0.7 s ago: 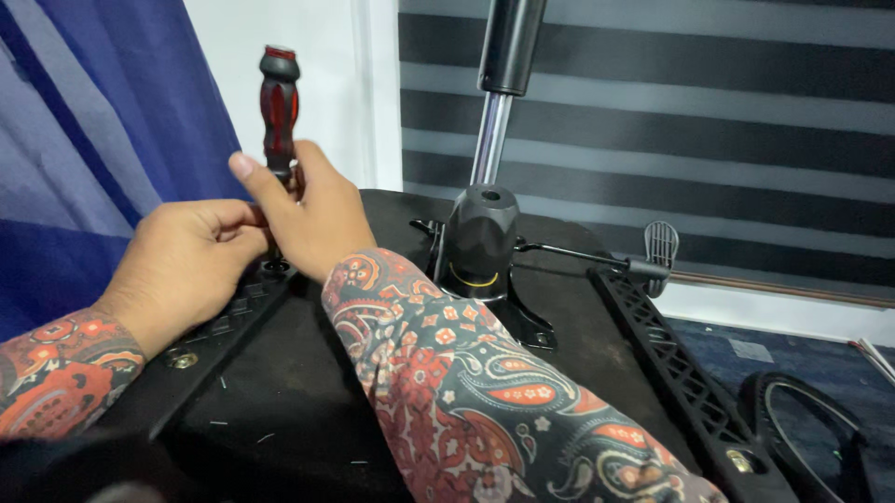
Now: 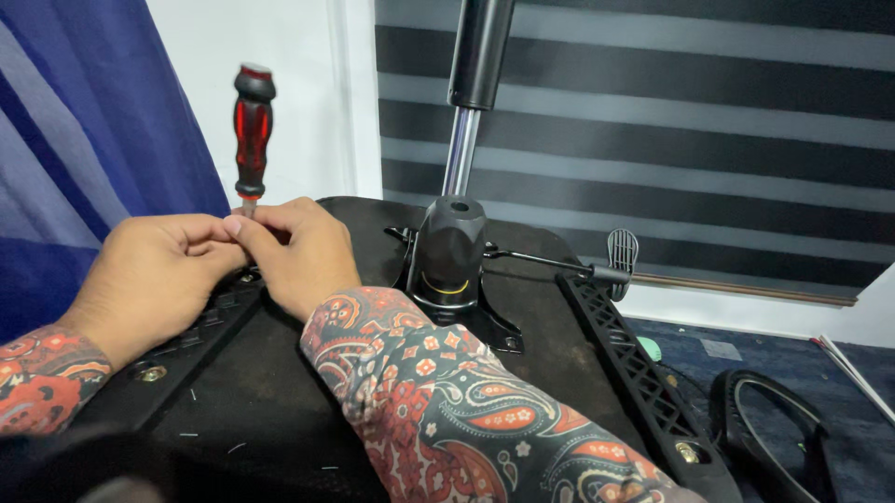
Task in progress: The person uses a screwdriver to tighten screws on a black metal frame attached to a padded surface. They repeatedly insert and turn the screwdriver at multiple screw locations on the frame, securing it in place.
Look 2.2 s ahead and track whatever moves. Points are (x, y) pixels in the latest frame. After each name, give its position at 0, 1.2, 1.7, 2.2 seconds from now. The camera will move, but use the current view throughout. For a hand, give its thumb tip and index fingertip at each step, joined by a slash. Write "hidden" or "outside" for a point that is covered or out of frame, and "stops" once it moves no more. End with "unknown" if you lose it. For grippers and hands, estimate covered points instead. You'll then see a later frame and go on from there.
left hand: (237, 248)/(244, 242) (236, 248)/(238, 239) (238, 254)/(244, 245) (238, 253)/(231, 261)

